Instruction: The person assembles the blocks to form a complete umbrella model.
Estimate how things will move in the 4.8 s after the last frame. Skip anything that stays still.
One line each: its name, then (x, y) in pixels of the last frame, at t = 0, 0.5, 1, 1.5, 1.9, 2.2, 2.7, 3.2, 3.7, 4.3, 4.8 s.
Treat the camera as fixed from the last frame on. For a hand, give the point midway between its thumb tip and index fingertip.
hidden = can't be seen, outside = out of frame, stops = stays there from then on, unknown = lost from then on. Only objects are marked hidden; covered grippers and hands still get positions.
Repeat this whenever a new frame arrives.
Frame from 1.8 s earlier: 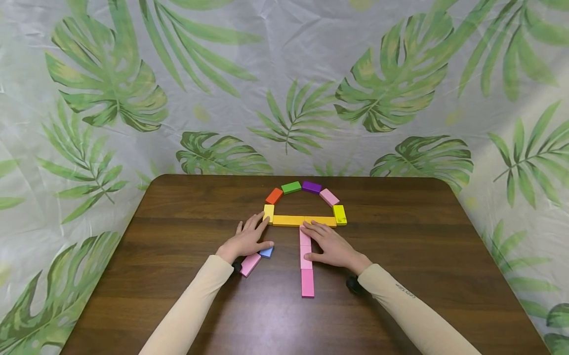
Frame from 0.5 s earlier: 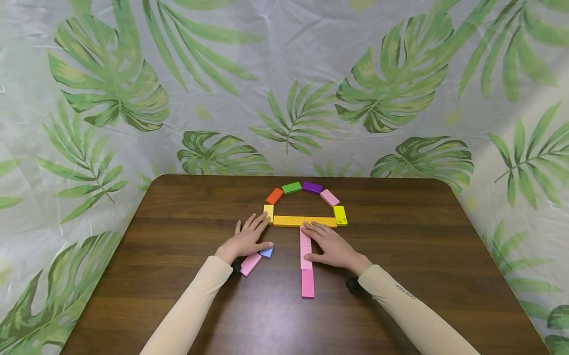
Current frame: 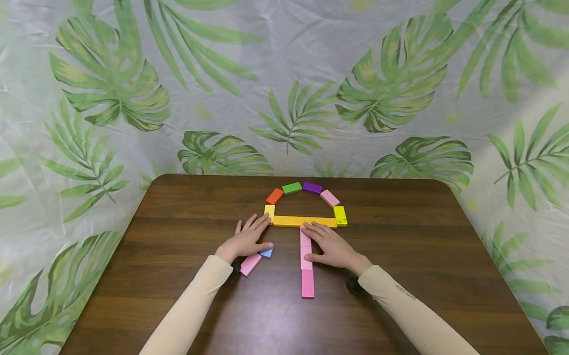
light pink rectangular block: (251, 264) (251, 264) (251, 264) (252, 263) (256, 273) (262, 279) (267, 288) (269, 290) (282, 301) (293, 311) (299, 308)
left hand: (276, 231) (276, 229) (268, 244) (259, 264) (261, 273) (268, 278) (274, 288) (276, 288) (287, 298) (296, 309) (303, 310)

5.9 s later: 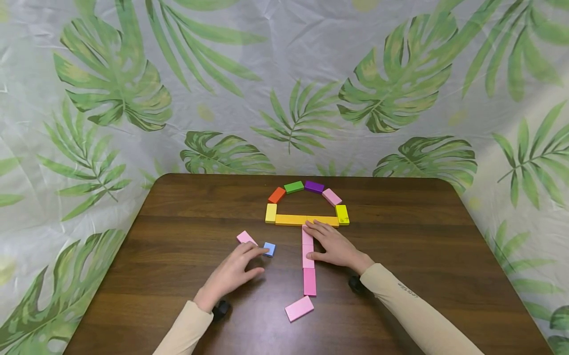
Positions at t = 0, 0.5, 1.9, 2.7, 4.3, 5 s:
light pink rectangular block: (246, 240) (248, 243) (271, 286) (276, 306) (277, 302) (275, 299)
left hand: (271, 260) (258, 244) (278, 287) (284, 306) (286, 300) (274, 268)

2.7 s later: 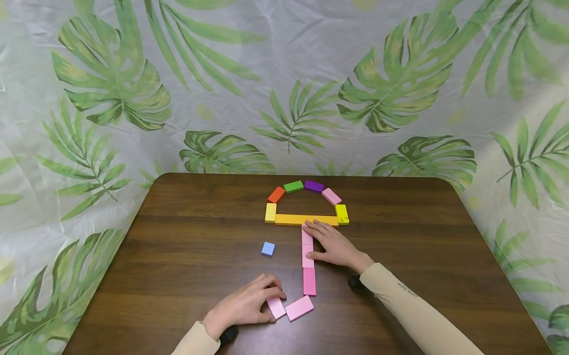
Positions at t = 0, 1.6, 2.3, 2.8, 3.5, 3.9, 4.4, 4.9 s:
small blue square block: (268, 249) (268, 249) (268, 249) (268, 250) (266, 261) (268, 270) (267, 276) hidden
left hand: (284, 305) (285, 299) (273, 268) (273, 251) (274, 261) (275, 269) (275, 275) unknown

